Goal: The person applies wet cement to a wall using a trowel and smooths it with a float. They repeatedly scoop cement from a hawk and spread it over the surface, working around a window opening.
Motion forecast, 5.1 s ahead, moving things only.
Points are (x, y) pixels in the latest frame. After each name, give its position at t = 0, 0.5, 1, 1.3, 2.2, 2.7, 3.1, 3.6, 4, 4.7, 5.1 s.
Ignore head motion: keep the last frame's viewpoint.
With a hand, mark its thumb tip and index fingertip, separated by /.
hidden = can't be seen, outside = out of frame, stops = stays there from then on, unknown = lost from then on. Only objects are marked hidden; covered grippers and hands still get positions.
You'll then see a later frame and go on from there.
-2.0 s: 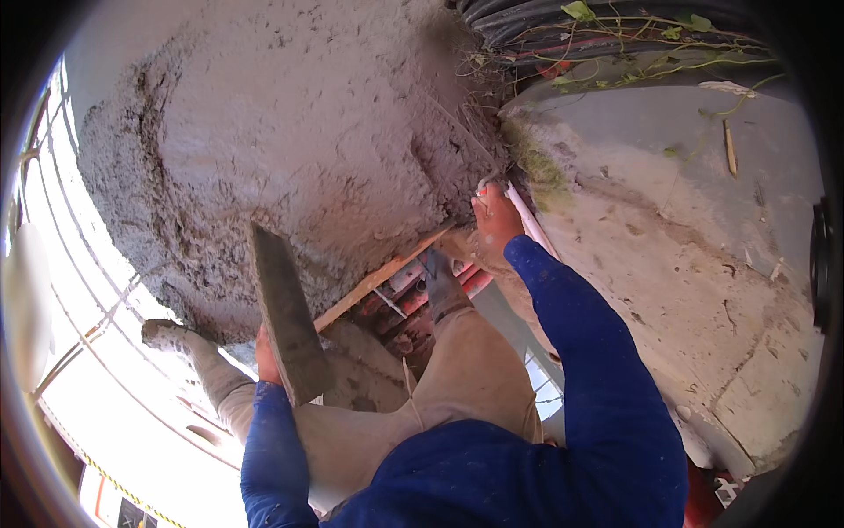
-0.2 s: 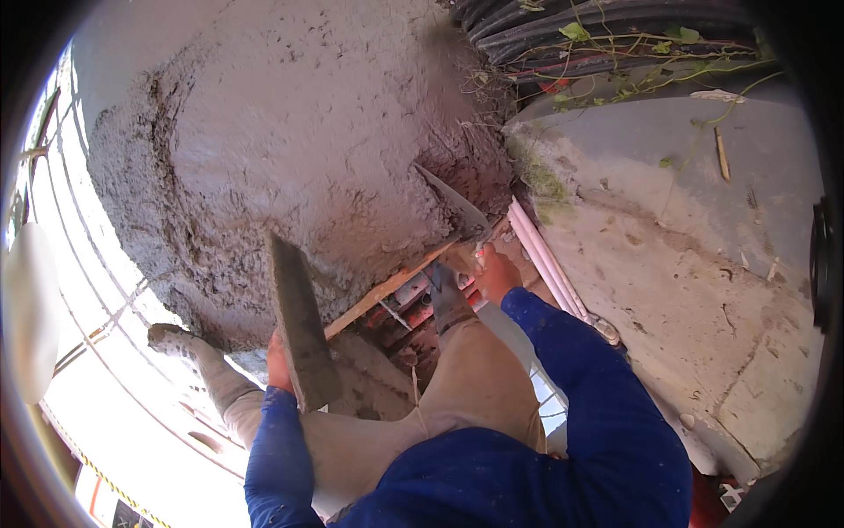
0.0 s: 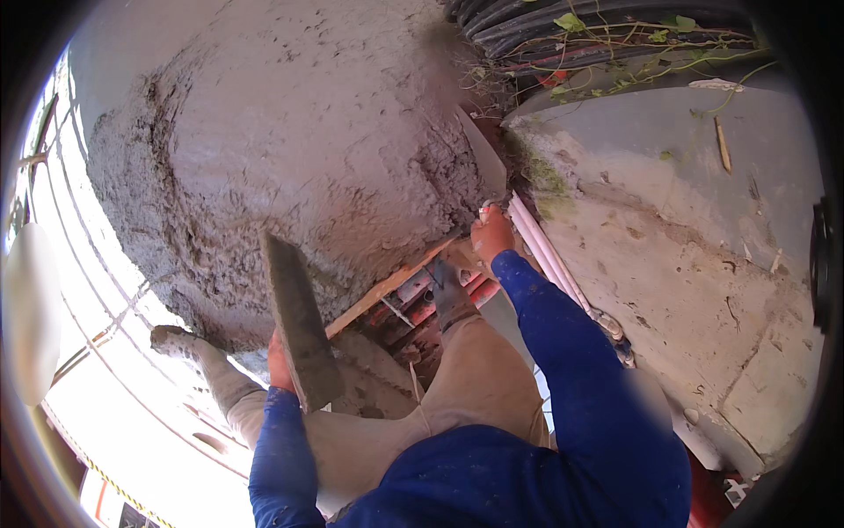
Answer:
orange rectangular plastering float: (299, 321) (318, 304) (354, 155) (371, 98) (387, 120) (380, 149) (377, 218) (409, 154) (308, 124) (367, 196) (409, 134)
pointed steel trowel with wooden handle: (487, 165) (504, 173) (498, 281) (497, 279) (488, 279) (486, 279) (488, 275) stops
left hand: (293, 335)/(298, 326) (308, 329)/(304, 315) (346, 156)/(330, 150) (375, 88)/(358, 84) (390, 118)/(374, 114) (379, 156)/(365, 143) (370, 232)/(366, 215) (400, 164)/(396, 148) (306, 117)/(293, 114) (362, 211)/(359, 195) (408, 148)/(400, 135)
right hand: (473, 230)/(485, 219) (494, 235)/(498, 223) (477, 337)/(480, 335) (478, 337)/(482, 336) (473, 335)/(474, 333) (470, 337)/(473, 336) (471, 331)/(473, 333) (473, 330)/(476, 335) (473, 329)/(474, 332) stops

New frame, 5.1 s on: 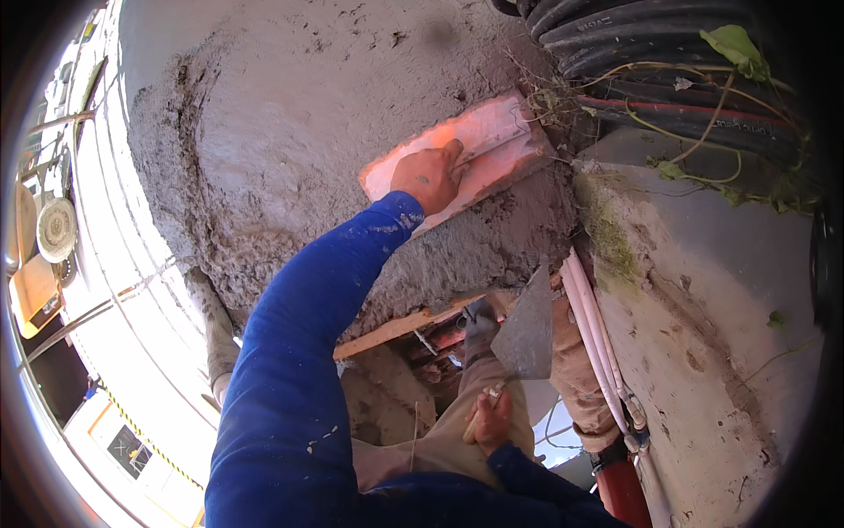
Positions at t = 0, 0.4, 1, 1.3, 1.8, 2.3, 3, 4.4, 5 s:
orange rectangular plastering float: (456, 160) (403, 241) (418, 92) (339, 92) (345, 135) (425, 72) (308, 94) (407, 95) (260, 174)
left hand: (452, 177)/(446, 158) (396, 263)/(399, 244) (414, 98)/(406, 79) (323, 85)/(309, 78) (336, 136)/(322, 131) (426, 66)/(421, 55) (298, 80)/(281, 80) (408, 100)/(395, 89) (251, 168)/(239, 172)

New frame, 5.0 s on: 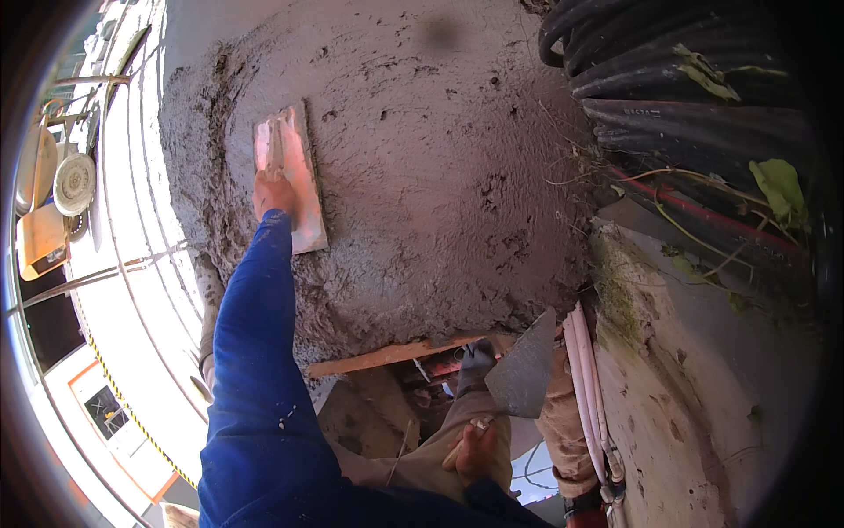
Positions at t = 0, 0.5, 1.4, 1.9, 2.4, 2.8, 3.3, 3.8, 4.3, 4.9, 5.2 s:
orange rectangular plastering float: (289, 178) (468, 218) (335, 260) (294, 276) (352, 352) (280, 384) (259, 424) (291, 430) (310, 411) (318, 390) (293, 361)
pointed steel trowel with wooden handle: (522, 378) (521, 370) (525, 363) (557, 368) (611, 331) (586, 335) (544, 291) (560, 283) (554, 284) (535, 340) (403, 412)
left hand: (281, 171)/(269, 172) (461, 221)/(445, 219) (317, 250)/(317, 243) (253, 283)/(272, 269) (343, 360)/(344, 342) (265, 397)/(256, 376) (235, 439)/(247, 425) (268, 438)/(282, 424) (284, 419)/(300, 405) (305, 385)/(317, 371) (306, 372)/(319, 358)
right hand: (470, 426)/(472, 425) (474, 420)/(477, 419) (481, 410)/(481, 406) (545, 436)/(552, 421) (608, 417)/(617, 402) (589, 422)/(599, 398) (547, 379)/(554, 362) (554, 369)/(562, 362) (552, 373)/(561, 352) (538, 411)/(548, 394) (454, 447)/(456, 436)

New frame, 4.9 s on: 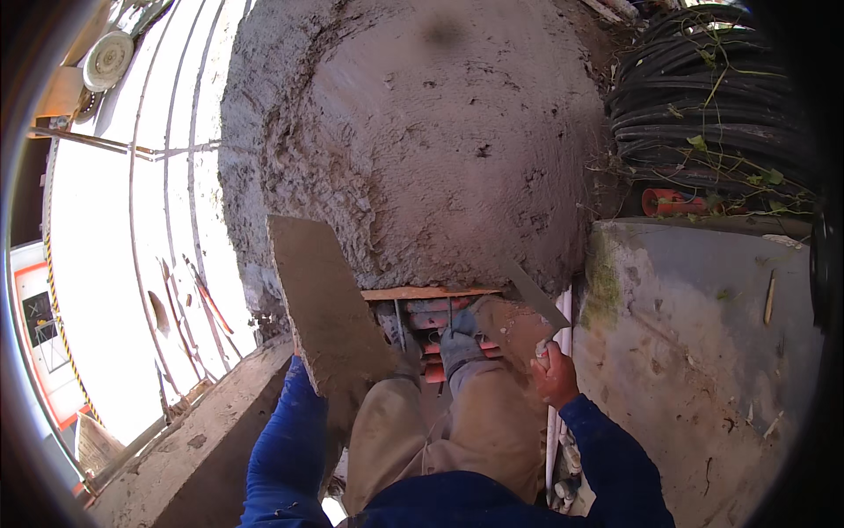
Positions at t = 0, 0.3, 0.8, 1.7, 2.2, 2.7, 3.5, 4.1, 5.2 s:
orange rectangular plastering float: (327, 306) (310, 272) (331, 288) (369, 310) (366, 296) (414, 301) (361, 337) (325, 342) (356, 317)
pointed steel trowel with wooden handle: (538, 298) (420, 335) (338, 188) (440, 231) (452, 292) (537, 298) (510, 297) (459, 275) (475, 293)
left hand: (317, 296)/(332, 287) (321, 284)/(336, 277) (338, 308)/(353, 300) (364, 313)/(375, 301) (351, 308)/(351, 302) (411, 316)/(401, 306) (347, 357)/(346, 348) (332, 360)/(326, 348) (357, 333)/(351, 326)
right hand: (531, 363)/(541, 349) (464, 376)/(469, 362) (378, 246)/(386, 232) (455, 311)/(462, 304) (466, 362)/(471, 355) (517, 368)/(523, 365) (519, 357)/(528, 341) (508, 331)/(501, 304) (518, 355)/(517, 331)

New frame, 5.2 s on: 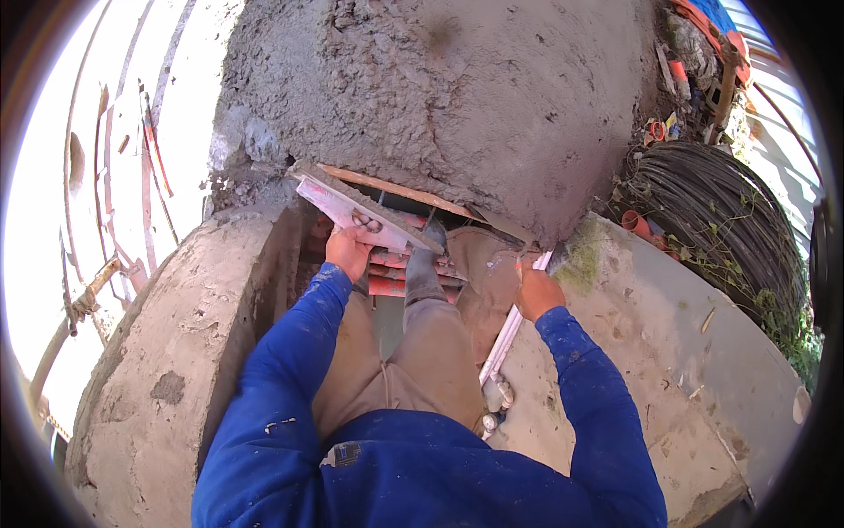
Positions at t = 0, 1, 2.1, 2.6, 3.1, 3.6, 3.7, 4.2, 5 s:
orange rectangular plastering float: (365, 211) (353, 257) (340, 256) (331, 267) (331, 267) (336, 267) (335, 265) (341, 268) (345, 270)
pointed steel trowel with wooden handle: (501, 227) (465, 217) (516, 240) (551, 204) (528, 198) (437, 160) (457, 167) (431, 155) (401, 131)
left hand: (361, 230)/(356, 219) (357, 274)/(353, 262) (341, 276)/(337, 264) (329, 282)/(326, 268) (325, 280)/(324, 267) (329, 280)/(329, 268) (326, 280)/(327, 268) (335, 283)/(336, 270) (347, 291)/(345, 277)
right hand: (528, 292)/(530, 272) (478, 270)/(481, 242) (524, 306)/(530, 285) (526, 244)/(521, 246) (515, 234)/(498, 241) (434, 198)/(419, 218) (454, 210)/(437, 228) (422, 192)/(413, 212) (396, 166)/(382, 187)

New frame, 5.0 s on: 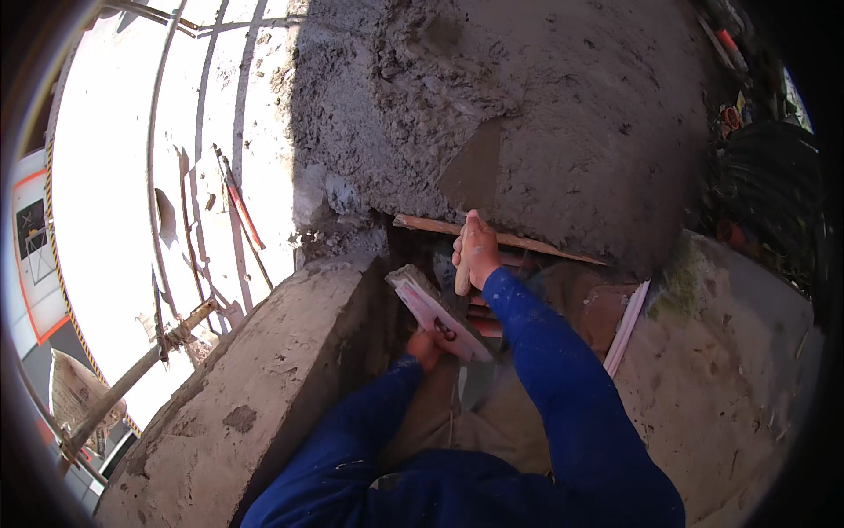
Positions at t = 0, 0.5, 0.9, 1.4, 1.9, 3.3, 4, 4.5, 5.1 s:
orange rectangular plastering float: (438, 314) (436, 322) (435, 320) (442, 315) (436, 311) (476, 328) (471, 325) stops
pointed steel trowel with wooden handle: (473, 172) (537, 201) (445, 176) (564, 153) (529, 119) (447, 95) (437, 94) (577, 88) (520, 142)
left hand: (440, 335)/(439, 321) (432, 341)/(433, 328) (432, 337)/(431, 322) (442, 334)/(440, 323) (440, 331)/(435, 317) (477, 350)/(472, 338) stops
right hand: (474, 209)/(463, 231) (540, 237)/(526, 255) (452, 211)/(449, 235) (572, 223)/(579, 205) (508, 175)/(522, 162) (487, 167)/(489, 144) (445, 165)/(455, 149) (551, 137)/(567, 128) (508, 221)/(516, 202)

